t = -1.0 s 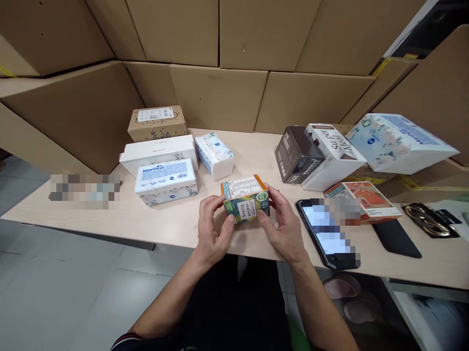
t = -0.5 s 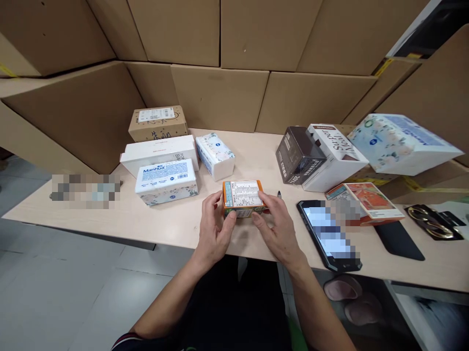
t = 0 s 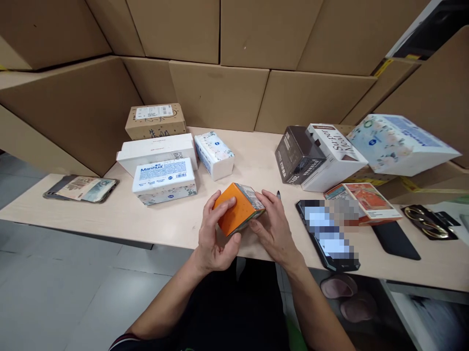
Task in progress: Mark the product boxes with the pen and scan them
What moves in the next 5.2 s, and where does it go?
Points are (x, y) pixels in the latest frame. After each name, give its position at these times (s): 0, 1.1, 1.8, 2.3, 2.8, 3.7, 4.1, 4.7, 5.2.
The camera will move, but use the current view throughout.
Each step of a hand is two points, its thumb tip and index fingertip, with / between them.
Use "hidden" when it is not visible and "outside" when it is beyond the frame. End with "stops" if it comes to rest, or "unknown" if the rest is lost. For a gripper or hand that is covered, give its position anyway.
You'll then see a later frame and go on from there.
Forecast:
small orange box: (239, 208) (251, 212) (246, 196) (251, 204) (252, 206) (250, 204) (250, 204) (252, 205) (250, 202)
pen: (278, 195) (278, 195) (280, 203) (282, 205) (298, 201) (302, 191) (302, 191) (291, 211) (270, 217)
left hand: (238, 235)/(229, 206) (234, 232)/(229, 205) (245, 218)/(245, 199) (246, 227)/(249, 209) (249, 227)/(252, 211) (250, 228)/(253, 212) (250, 227)/(253, 211) (248, 226)/(252, 210) (247, 224)/(251, 208)
right hand: (249, 219)/(254, 195) (264, 210)/(262, 190) (270, 201)/(273, 191) (285, 202)/(278, 192) (286, 191)/(281, 185) (266, 189)/(265, 193) (267, 189)/(265, 192) (285, 203)/(277, 187) (280, 213)/(269, 194)

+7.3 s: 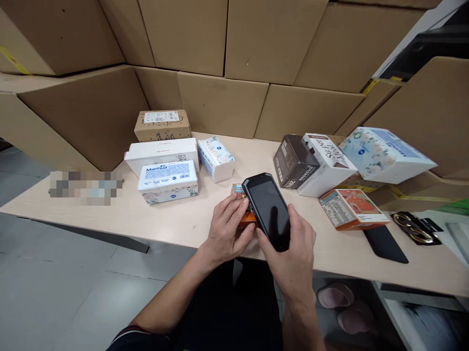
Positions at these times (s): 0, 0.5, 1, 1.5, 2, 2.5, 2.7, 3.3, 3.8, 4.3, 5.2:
small orange box: (244, 205) (244, 205) (244, 204) (245, 204) (251, 203) (250, 202) (249, 201) (209, 175) stops
black handheld scanner: (268, 211) (269, 210) (270, 211) (277, 214) (325, 239) (326, 233) stops
dark brown box: (295, 161) (295, 161) (295, 161) (295, 161) (295, 161) (295, 161) (295, 161) (295, 161) (290, 159) (276, 172) (243, 200)
small white and blue tissue pack: (216, 159) (216, 159) (216, 159) (216, 159) (216, 159) (216, 159) (216, 159) (212, 149) (212, 145) stops
left hand: (251, 225)/(252, 199) (252, 225)/(253, 199) (252, 225)/(252, 199) (251, 225)/(253, 200) (251, 225)/(256, 206) (257, 226)/(260, 210) (264, 224)/(269, 210) (220, 192)/(227, 178) (235, 213)/(239, 214) (221, 205)/(223, 206) (204, 196)/(213, 184)
right hand: (259, 228)/(289, 203) (259, 228)/(289, 202) (259, 229)/(289, 203) (266, 229)/(298, 205) (312, 250)/(343, 231) (315, 242)/(339, 230) (317, 242)/(343, 229) (314, 216)/(333, 198) (289, 164)/(304, 159) unknown

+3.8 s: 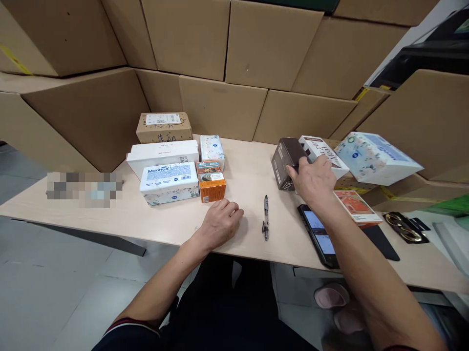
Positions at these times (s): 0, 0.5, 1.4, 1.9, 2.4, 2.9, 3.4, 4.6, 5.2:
pen: (266, 217) (266, 217) (266, 217) (266, 217) (266, 217) (266, 217) (266, 217) (312, 210) (283, 206)
dark brown box: (289, 162) (275, 174) (244, 201) (249, 209) (247, 209) (247, 209) (247, 208) (245, 208) (243, 207)
left hand: (236, 214)/(240, 215) (222, 206)/(224, 207) (207, 197)/(214, 185) (218, 200)/(219, 189) (214, 197)/(216, 192) (216, 198)/(219, 193) (217, 198)/(218, 193) (264, 232)/(266, 221) (264, 231)/(264, 220)

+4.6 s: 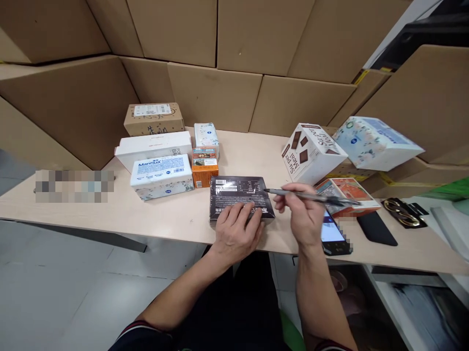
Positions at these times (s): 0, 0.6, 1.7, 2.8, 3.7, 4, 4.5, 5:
pen: (308, 196) (278, 194) (289, 204) (283, 202) stops
black handheld scanner: (332, 231) (332, 231) (332, 231) (315, 224) (264, 214) stops
left hand: (260, 223)/(262, 211) (260, 222)/(260, 210) (257, 223)/(260, 211) (256, 224)/(259, 211) (247, 223)/(243, 200) (248, 223)/(244, 199) (246, 221)/(245, 199) (247, 223)/(241, 198)
right hand: (289, 193)/(286, 192) (260, 191)/(259, 196) (292, 208)/(283, 191) (309, 235)/(332, 220) (255, 232)/(287, 213) stops

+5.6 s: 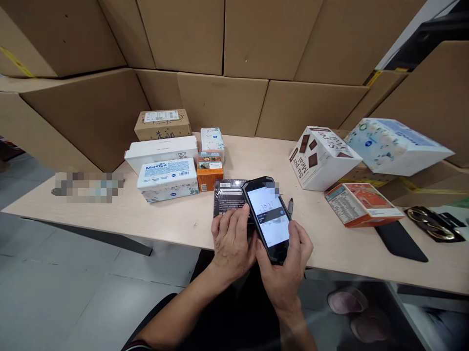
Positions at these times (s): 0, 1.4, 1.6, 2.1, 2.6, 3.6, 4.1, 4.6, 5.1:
black handheld scanner: (269, 218) (341, 239) stops
dark brown box: (236, 201) (247, 204) (247, 204) (260, 201) (237, 166) (246, 149) stops
white Super Meal box: (324, 158) (324, 158) (324, 158) (324, 158) (324, 158) (317, 158) (324, 158) (247, 205) (248, 217)
left hand: (252, 229)/(246, 204) (209, 212)/(203, 198) (212, 209)/(212, 200) (231, 219)/(224, 193) (237, 199)/(238, 173) (254, 197)/(252, 176) (231, 186)/(233, 169) (197, 203)/(208, 188) (206, 202)/(215, 192)
right hand: (259, 240)/(293, 221) (309, 244)/(328, 224) (273, 230)/(281, 215) (285, 230)/(292, 211) (291, 229)/(295, 217) (317, 156)/(342, 151) (345, 189)/(371, 156) (275, 224)/(287, 187) (288, 213)/(278, 204)

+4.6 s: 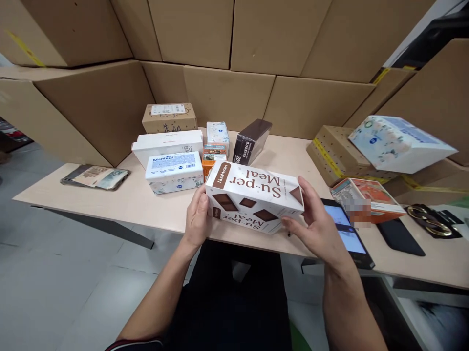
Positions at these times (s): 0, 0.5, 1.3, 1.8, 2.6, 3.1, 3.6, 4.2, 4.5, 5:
pen: (298, 206) (298, 206) (298, 206) (298, 206) (298, 206) (298, 206) (296, 201) (317, 181) (304, 179) (302, 179)
white Super Meal box: (254, 196) (254, 208) (253, 204) (265, 207) (260, 203) (258, 205) (259, 203) (256, 205) stops
left hand: (205, 193)/(215, 180) (214, 192)/(221, 184) (204, 190)/(219, 183) (191, 212)/(218, 189) (214, 181)/(217, 198) (224, 182)/(220, 198) (278, 232)/(275, 213) (283, 235)/(271, 208) stops
right hand: (280, 216)/(293, 180) (294, 205)/(282, 198) (279, 238)/(288, 205) (309, 224)/(300, 204) (291, 210)/(293, 196) (302, 201)/(290, 196) (298, 216)/(290, 214) (291, 180)/(288, 183) (280, 181)/(281, 186) (277, 181)/(278, 187)

